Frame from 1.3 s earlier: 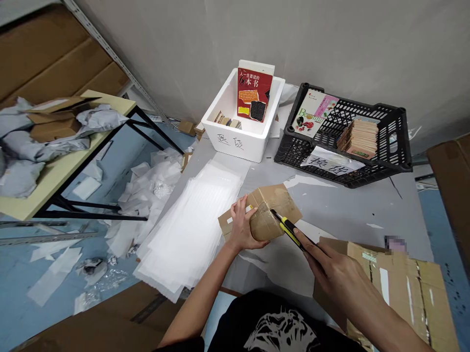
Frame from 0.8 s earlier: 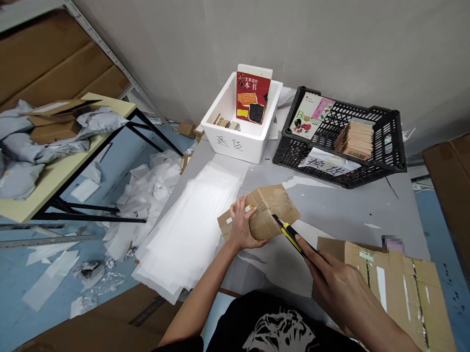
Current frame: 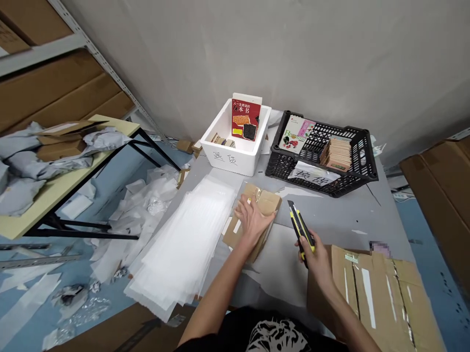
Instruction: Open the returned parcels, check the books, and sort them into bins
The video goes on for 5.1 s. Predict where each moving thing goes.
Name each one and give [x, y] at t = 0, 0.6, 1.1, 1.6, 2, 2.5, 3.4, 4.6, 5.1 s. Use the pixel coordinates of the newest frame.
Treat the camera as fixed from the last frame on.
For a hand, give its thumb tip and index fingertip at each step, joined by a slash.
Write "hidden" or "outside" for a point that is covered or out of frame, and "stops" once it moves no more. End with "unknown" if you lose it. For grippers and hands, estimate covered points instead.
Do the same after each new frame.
small cardboard box with white labels: [252, 221] [259, 224] [261, 224] [249, 222] [257, 223] [262, 229] [258, 228] [258, 213] [256, 199]
yellow and black utility knife: [300, 230] [293, 239] stops
left hand: [275, 212]/[254, 196] [259, 222]/[248, 206] [256, 222]/[249, 207] [236, 208]/[237, 205] [245, 216]/[244, 206] [244, 213]/[246, 210] [238, 237]/[236, 233] [234, 208]/[225, 205] [234, 215]/[224, 202]
right hand: [301, 236]/[303, 229] [293, 241]/[296, 243] [262, 223]/[273, 216] [260, 224]/[275, 216] [256, 222]/[278, 207] [288, 229]/[294, 220] [284, 196]/[287, 205] [285, 203]/[279, 212] [287, 209]/[286, 198]

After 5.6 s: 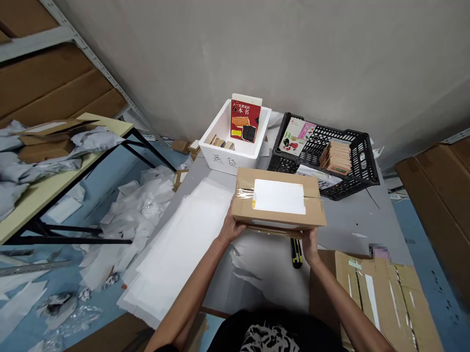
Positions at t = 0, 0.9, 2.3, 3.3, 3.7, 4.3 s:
small cardboard box with white labels: [278, 200] [260, 212] [261, 209] [257, 199] [230, 191] [218, 180]
blue book with banana cover: hidden hidden [271, 212] [304, 254] [298, 269] [269, 234]
left hand: [247, 225]/[240, 203] [244, 200]/[237, 192] [251, 206]/[259, 195] [245, 204]/[253, 192] [218, 192]/[225, 177] [206, 182]/[211, 165]

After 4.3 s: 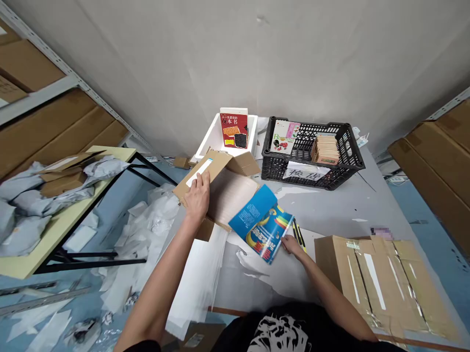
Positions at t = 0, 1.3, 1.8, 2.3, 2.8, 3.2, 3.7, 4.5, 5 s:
small cardboard box with white labels: [214, 185] [217, 186] [232, 192] [207, 199] [184, 194] [251, 218] [270, 237] [260, 256] [260, 259]
blue book with banana cover: [262, 224] [281, 238] [280, 219] stops
translucent ribbed packing sheet: [232, 197] [232, 197] [248, 205] [263, 214] [268, 228] [287, 243] stops
left hand: [204, 187]/[207, 173] [203, 192]/[208, 173] [220, 199]/[224, 181] [192, 214]/[200, 196] [170, 220]/[173, 207] [245, 244]/[248, 241] [255, 270]/[265, 272] [246, 245]/[231, 232] [245, 247]/[229, 234]
right hand: [278, 232]/[285, 244] [276, 231]/[269, 230] [258, 204]/[259, 208] [302, 211]/[301, 211] [295, 212]/[298, 209] [302, 200]/[284, 204] [310, 234]/[295, 232] [305, 239]/[304, 233] [293, 241]/[294, 240]

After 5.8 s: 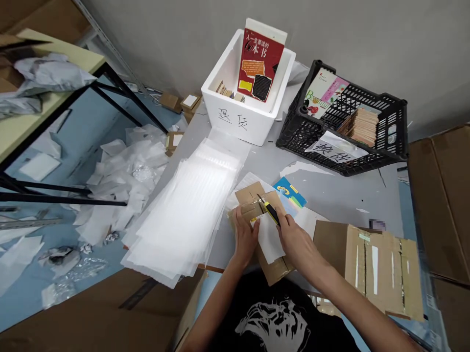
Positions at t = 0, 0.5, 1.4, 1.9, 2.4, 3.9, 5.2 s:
small cardboard box with white labels: [264, 233] [263, 230] [267, 233] [269, 232] [275, 243] [267, 233] [268, 230]
yellow and black utility knife: [269, 210] [265, 215] [275, 245] [296, 285] [342, 275] [331, 209] [313, 212]
left hand: [257, 219]/[241, 205] [256, 219]/[241, 204] [255, 218]/[241, 204] [256, 218]/[241, 204] [260, 224]/[248, 208] [277, 256]/[263, 230] [279, 258]/[268, 231]
right hand: [284, 230]/[275, 209] [280, 239]/[271, 215] [290, 270]/[280, 244] [326, 330]/[301, 286] [341, 294]/[336, 269] [326, 213]/[311, 202] [321, 219]/[302, 210]

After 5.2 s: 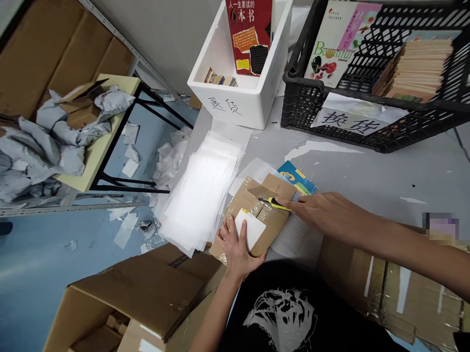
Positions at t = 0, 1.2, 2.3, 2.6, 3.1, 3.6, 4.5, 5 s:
small cardboard box with white labels: [252, 219] [256, 215] [251, 223] [248, 231] [211, 232] [227, 214] [239, 210] [240, 210]
yellow and black utility knife: [278, 203] [306, 208] [312, 258] [271, 255] [239, 213] [271, 204] [272, 222] [268, 222]
left hand: [264, 248]/[245, 220] [270, 238]/[255, 211] [266, 231]/[248, 207] [235, 229]/[232, 217] [228, 284]/[225, 248] [239, 236]/[241, 201] [241, 230]/[240, 198] [238, 232]/[238, 199]
right hand: [300, 211]/[276, 200] [334, 223]/[302, 205] [318, 261]/[310, 245] [273, 254]/[271, 251] [238, 204]/[240, 207] [273, 206]/[272, 202] [280, 242]/[276, 217] [276, 243]/[271, 217]

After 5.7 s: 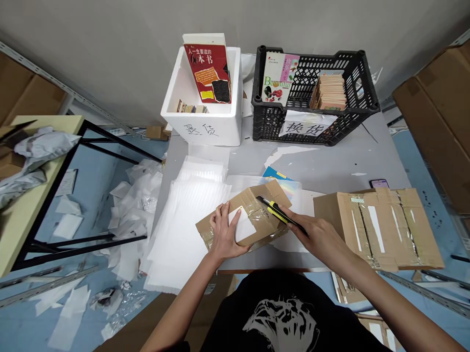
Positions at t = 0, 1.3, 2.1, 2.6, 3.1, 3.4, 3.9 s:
small cardboard box with white labels: [244, 219] [246, 218] [248, 215] [245, 224] [247, 226] [249, 226] [247, 230]
yellow and black utility knife: [279, 213] [282, 216] [295, 177] [291, 196] stops
left hand: [249, 241]/[241, 209] [253, 239]/[245, 208] [259, 228]/[247, 200] [263, 225]/[243, 204] [243, 225]/[229, 207] [234, 227]/[230, 207] [224, 222]/[227, 221]
right hand: [290, 224]/[279, 207] [304, 235]/[284, 213] [304, 194]/[295, 175] [280, 203]/[282, 196] unknown

